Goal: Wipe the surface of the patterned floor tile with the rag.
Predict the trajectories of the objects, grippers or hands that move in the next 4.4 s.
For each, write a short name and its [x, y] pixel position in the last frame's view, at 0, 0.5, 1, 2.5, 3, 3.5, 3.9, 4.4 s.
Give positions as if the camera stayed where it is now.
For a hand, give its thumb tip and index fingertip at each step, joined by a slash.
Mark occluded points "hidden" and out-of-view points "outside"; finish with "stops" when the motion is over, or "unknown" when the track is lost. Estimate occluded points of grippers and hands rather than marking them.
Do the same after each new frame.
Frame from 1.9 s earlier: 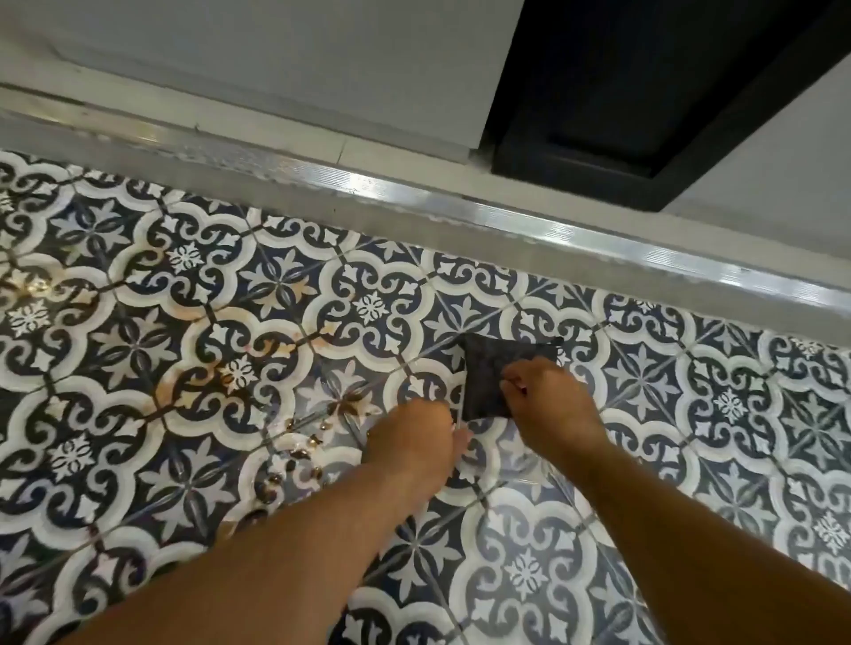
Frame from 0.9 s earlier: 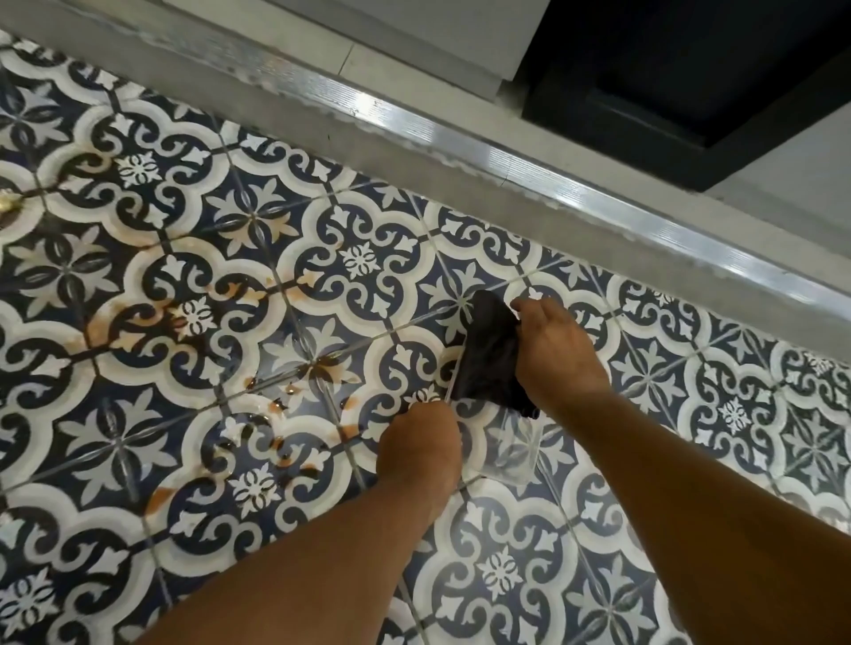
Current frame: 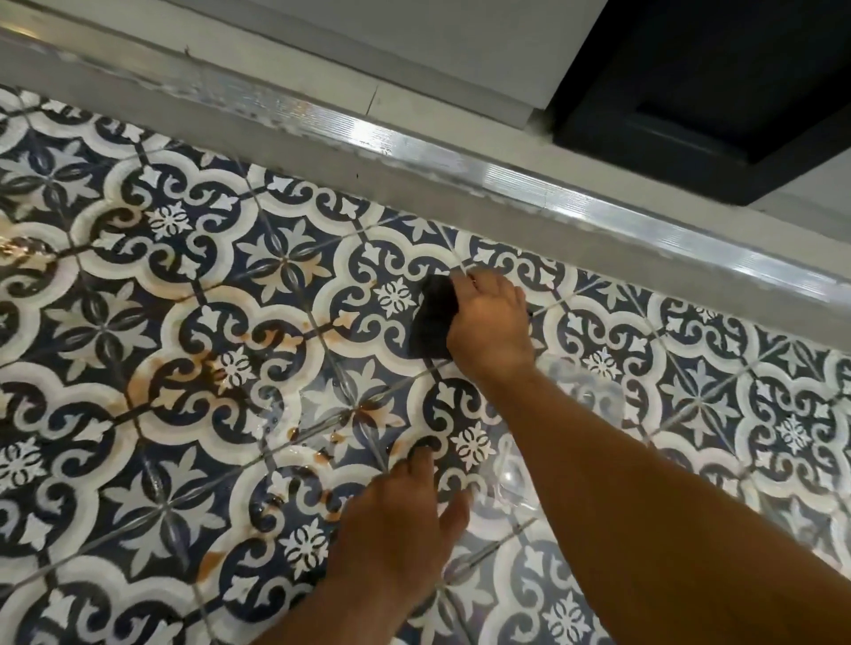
dark rag: [445, 319] [463, 313] [465, 330] [392, 299] [412, 299] [443, 341] [406, 388] [411, 467]
left hand: [476, 482]/[436, 434] [305, 372]/[298, 319] [286, 377]/[294, 280] [279, 359]/[295, 278] [277, 357]/[295, 279] [268, 352]/[293, 279] [277, 356]/[295, 279] [284, 362]/[290, 275]
right hand: [458, 318]/[456, 276] [410, 299]/[449, 257] [408, 319]/[443, 272] [345, 284]/[365, 247] [367, 283]/[388, 246] [402, 332]/[418, 291] [360, 378]/[380, 332] [367, 452]/[390, 401]

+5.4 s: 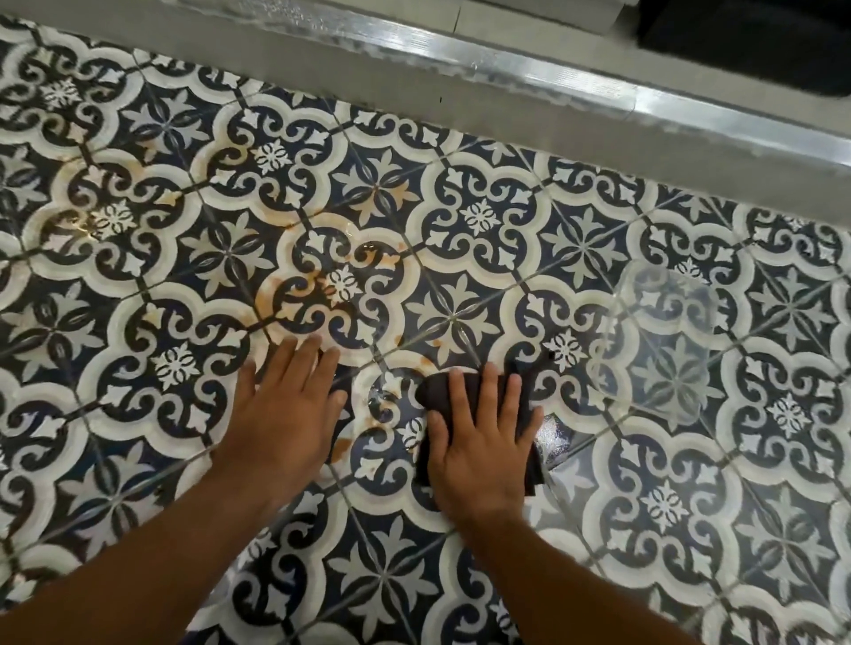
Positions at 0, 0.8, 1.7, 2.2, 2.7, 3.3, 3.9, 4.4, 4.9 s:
dark rag: [479, 430] [381, 446] [417, 378] [408, 386] [359, 432] [264, 462] [223, 457] [261, 431] [282, 365]
left hand: [339, 388]/[332, 345] [309, 414]/[303, 372] [469, 402]/[459, 350] [459, 417]/[453, 363] [409, 475]/[410, 411] [317, 496]/[322, 431] [279, 490]/[281, 424] [305, 478]/[319, 411] [325, 402]/[334, 347]
right hand: [435, 408]/[457, 364] [353, 427]/[380, 374] [509, 320]/[508, 292] [506, 319]/[510, 291] [489, 319]/[508, 292] [485, 318]/[511, 288] [419, 308]/[439, 284] [412, 308]/[437, 285] [412, 307]/[437, 284]

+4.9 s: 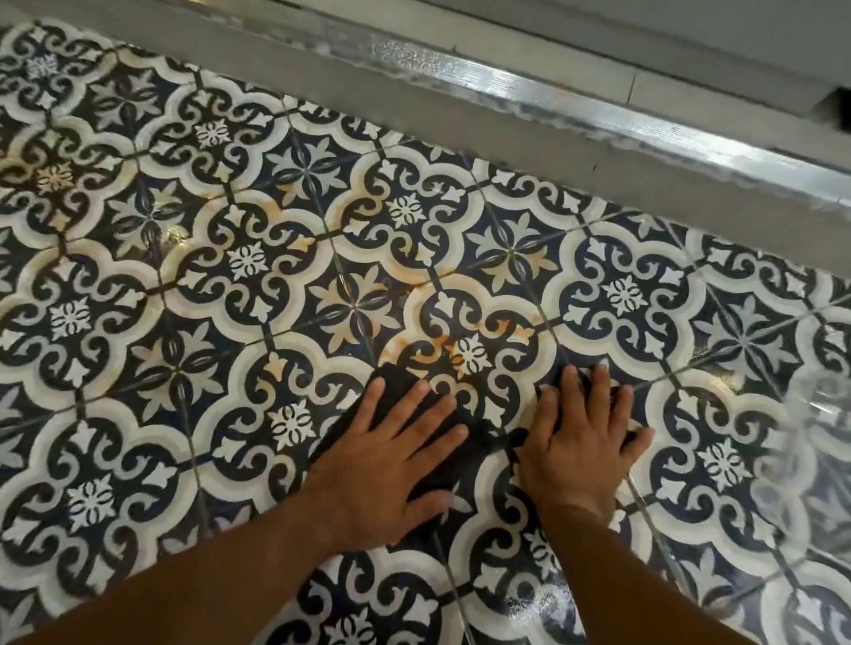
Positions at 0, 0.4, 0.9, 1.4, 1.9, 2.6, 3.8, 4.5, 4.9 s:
dark rag: [402, 439] [316, 451] [271, 496] [300, 475] [275, 460] [173, 428] [204, 417] [268, 422] [344, 425]
left hand: [447, 491]/[457, 425] [361, 493]/[369, 424] [316, 548]/[323, 471] [353, 517]/[358, 443] [327, 489]/[321, 422] [223, 447]/[223, 384] [255, 431]/[251, 373] [332, 407]/[285, 359] [403, 452]/[383, 370]
right hand: [551, 393]/[571, 365] [547, 392]/[572, 363] [548, 391]/[571, 364] [549, 391]/[574, 364] [347, 497]/[349, 453] [344, 498]/[344, 465] [425, 476]/[428, 436] [558, 357]/[591, 338] [561, 357]/[589, 339]

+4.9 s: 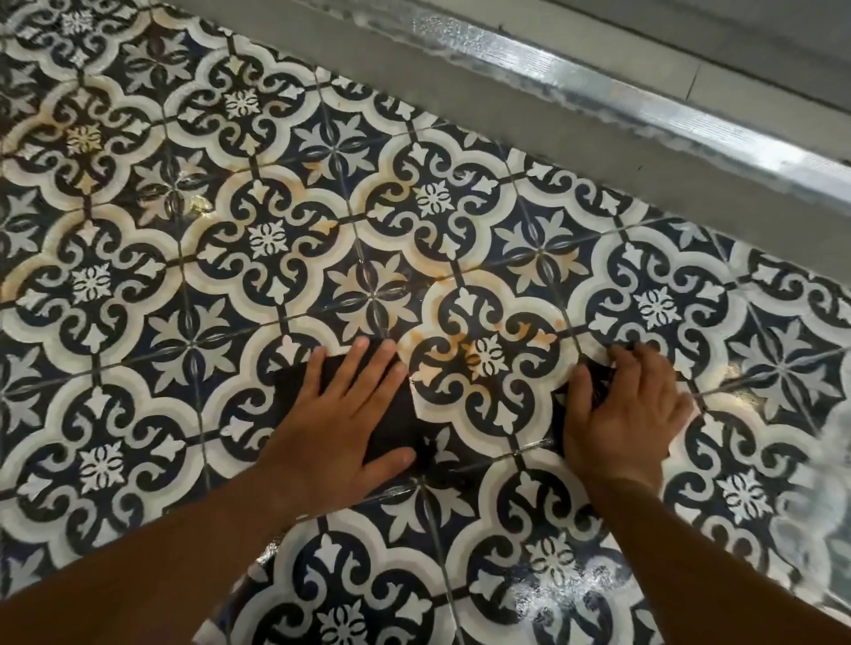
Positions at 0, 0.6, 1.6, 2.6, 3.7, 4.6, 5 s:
dark rag: [354, 415] [416, 388] [464, 365] [514, 417] [542, 323] [544, 310] [469, 285]
left hand: [410, 448]/[397, 363] [479, 418]/[456, 331] [529, 379]/[502, 307] [405, 401]/[398, 300] stops
right hand: [583, 367]/[615, 350] [587, 367]/[615, 350] [595, 367]/[614, 349] [467, 433]/[488, 383] [484, 312]/[517, 270] [502, 323]/[515, 278] [427, 298]/[440, 252]

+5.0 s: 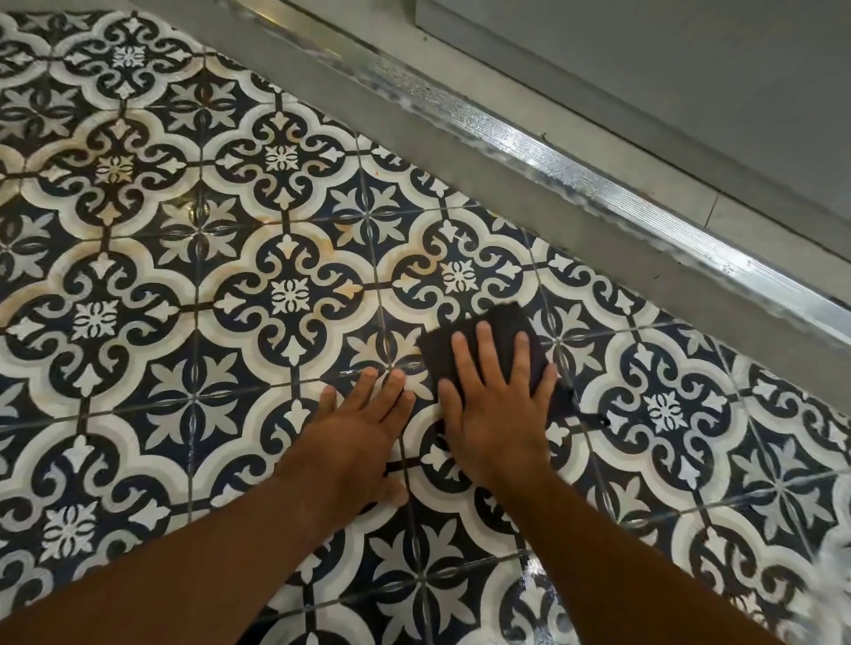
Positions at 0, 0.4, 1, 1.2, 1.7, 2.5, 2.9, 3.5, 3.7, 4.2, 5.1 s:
dark rag: [489, 370] [506, 324] [467, 330] [482, 377] [404, 368] [458, 284] [389, 315] [399, 338] [407, 290] [297, 374] [145, 440]
left hand: [411, 479]/[414, 376] [410, 480]/[414, 375] [413, 480]/[414, 374] [388, 465]/[384, 376] [307, 423]/[304, 329] [309, 418]/[304, 327] [309, 416]/[307, 326] [307, 416]/[306, 329] [307, 420]/[305, 330] [127, 374]/[138, 349] [222, 443]/[189, 381]
right hand: [446, 379]/[461, 331] [463, 319]/[486, 279] [427, 337]/[444, 292] [449, 397]/[457, 348] [366, 392]/[381, 342] [420, 281]/[440, 246] [360, 336]/[360, 294] [372, 364]/[366, 322] [366, 298]/[380, 258] [263, 410]/[257, 363] [310, 325]/[340, 292]

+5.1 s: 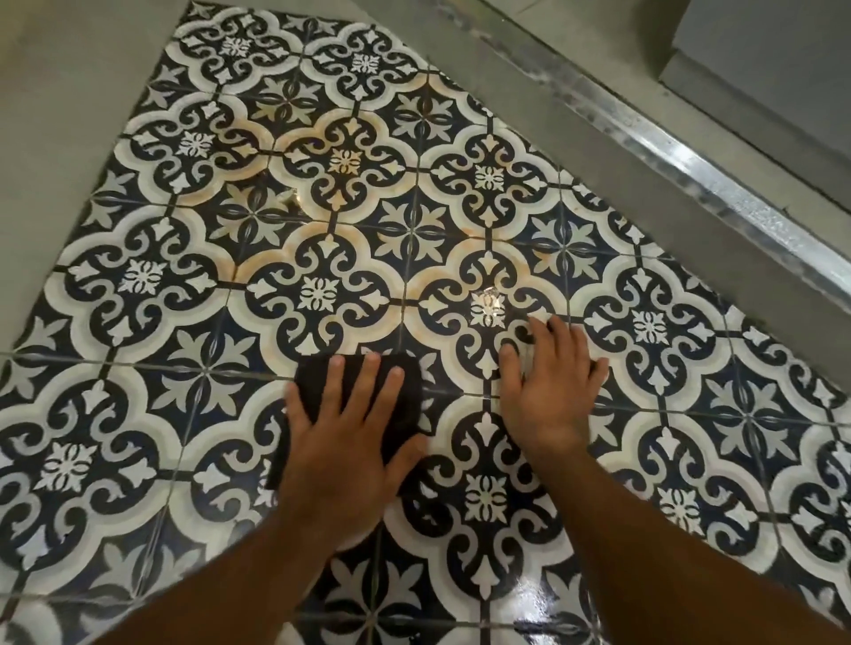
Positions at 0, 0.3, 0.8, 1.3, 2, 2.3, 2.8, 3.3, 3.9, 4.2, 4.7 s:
dark rag: [351, 415] [345, 336] [338, 323] [348, 362] [322, 392] [366, 361] [251, 336] [176, 311] [228, 262] [251, 298] [295, 273]
left hand: [419, 436]/[390, 369] [407, 330]/[376, 281] [377, 346]/[384, 302] [371, 395]/[380, 343] [347, 431]/[355, 376] [408, 376]/[406, 319] [292, 347]/[291, 290] [207, 325]/[215, 276] [268, 265]/[262, 219] [276, 321]/[287, 274] [331, 278]/[327, 233]
right hand: [511, 344]/[532, 317] [509, 345]/[532, 318] [504, 341]/[525, 314] [506, 346]/[525, 314] [507, 345]/[522, 318] [508, 344]/[527, 318] [422, 332]/[448, 310] [418, 320]/[453, 303] stops

